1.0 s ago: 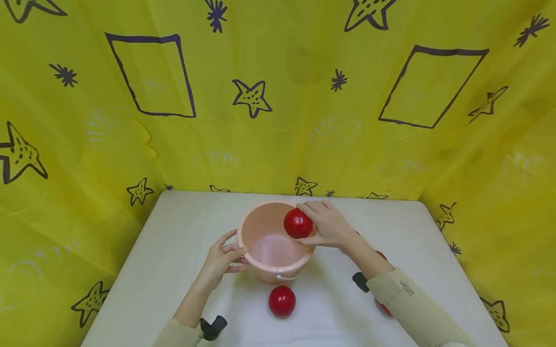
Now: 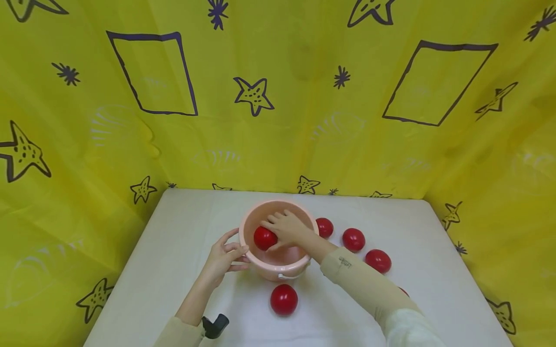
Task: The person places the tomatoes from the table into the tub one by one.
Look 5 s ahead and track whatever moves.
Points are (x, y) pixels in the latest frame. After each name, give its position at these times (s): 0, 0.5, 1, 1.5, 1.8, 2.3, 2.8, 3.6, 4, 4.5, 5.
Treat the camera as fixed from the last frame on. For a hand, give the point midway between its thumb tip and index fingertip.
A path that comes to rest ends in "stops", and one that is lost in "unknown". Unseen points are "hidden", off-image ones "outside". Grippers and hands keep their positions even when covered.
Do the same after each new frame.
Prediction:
right hand: (268, 238) (270, 242) (273, 240) (270, 236) (268, 228) (280, 235) (299, 265) (294, 292) (293, 295) (284, 301) (287, 304)

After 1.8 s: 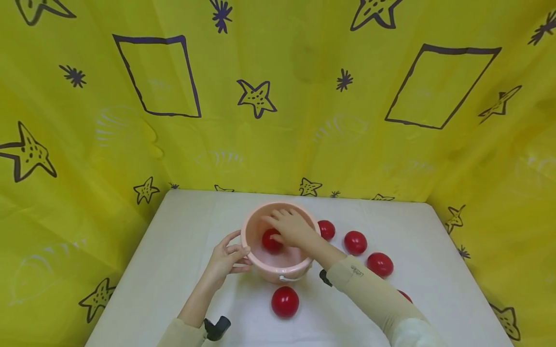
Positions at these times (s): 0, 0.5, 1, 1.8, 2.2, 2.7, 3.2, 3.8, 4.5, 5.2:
red tomato: (285, 302) (285, 302) (285, 302) (285, 302) (285, 302) (285, 302) (288, 306) (303, 306) (316, 268) (280, 235)
right hand: (269, 230) (282, 237) (301, 267) (296, 294) (295, 297) (286, 303) (289, 306) (303, 307) (317, 270) (282, 236)

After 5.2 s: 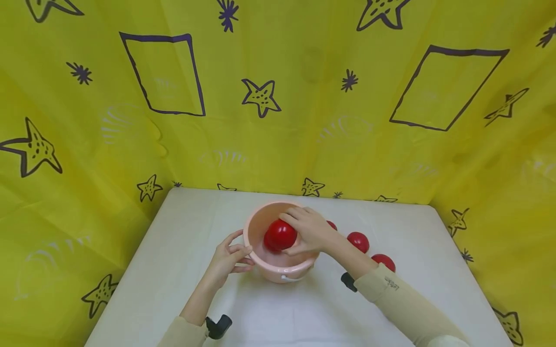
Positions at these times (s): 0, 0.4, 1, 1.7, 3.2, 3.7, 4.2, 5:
red tomato: (282, 234) (267, 238) (264, 249) (266, 255) stops
red tomato: (399, 306) (399, 306) (399, 306) (399, 306) (399, 306) (399, 306) (398, 306) (398, 284)
right hand: (285, 236) (270, 240) (267, 251) (269, 258) (367, 250) (402, 287) (402, 308) (401, 284)

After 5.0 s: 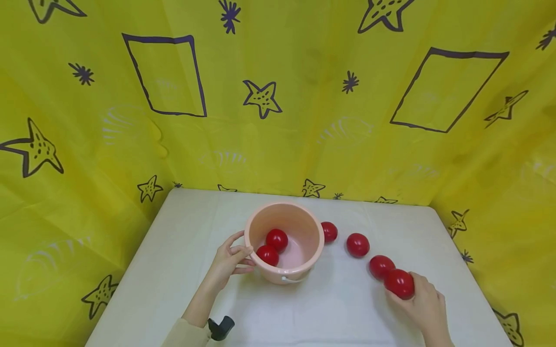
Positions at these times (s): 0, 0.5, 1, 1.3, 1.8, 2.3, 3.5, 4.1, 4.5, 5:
red tomato: (400, 284) (370, 238) (322, 217) (304, 220) (293, 229) (288, 243) (292, 258) stops
right hand: (402, 285) (374, 240) (326, 219) (307, 223) (296, 232) (291, 245) (282, 237) (325, 224) (371, 240) (385, 267)

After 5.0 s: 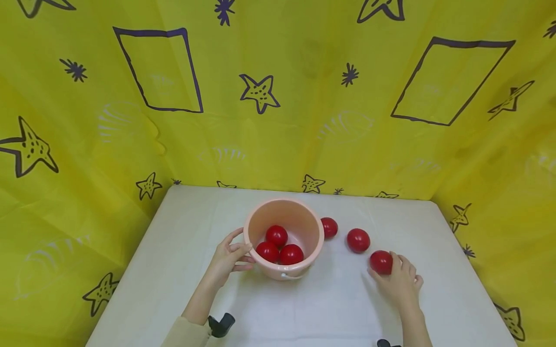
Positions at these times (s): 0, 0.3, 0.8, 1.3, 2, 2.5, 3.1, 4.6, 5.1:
red tomato: (381, 262) (382, 263) (382, 262) (378, 242) (338, 216) (296, 220) (268, 229) stops
right hand: (385, 263) (388, 265) (388, 264) (385, 245) (343, 219) (302, 222) (272, 231) (327, 200) (365, 220)

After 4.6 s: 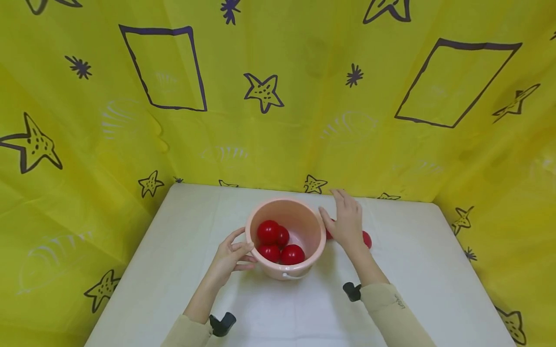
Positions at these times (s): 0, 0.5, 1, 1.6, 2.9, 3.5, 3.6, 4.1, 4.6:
red tomato: (365, 240) (365, 240) (359, 241) (360, 242) (317, 217) (284, 242) (283, 243) (278, 253) (280, 257)
right hand: (329, 200) (367, 221) (366, 241) (365, 242) (321, 220) (288, 244) (287, 246) (283, 257) (286, 260)

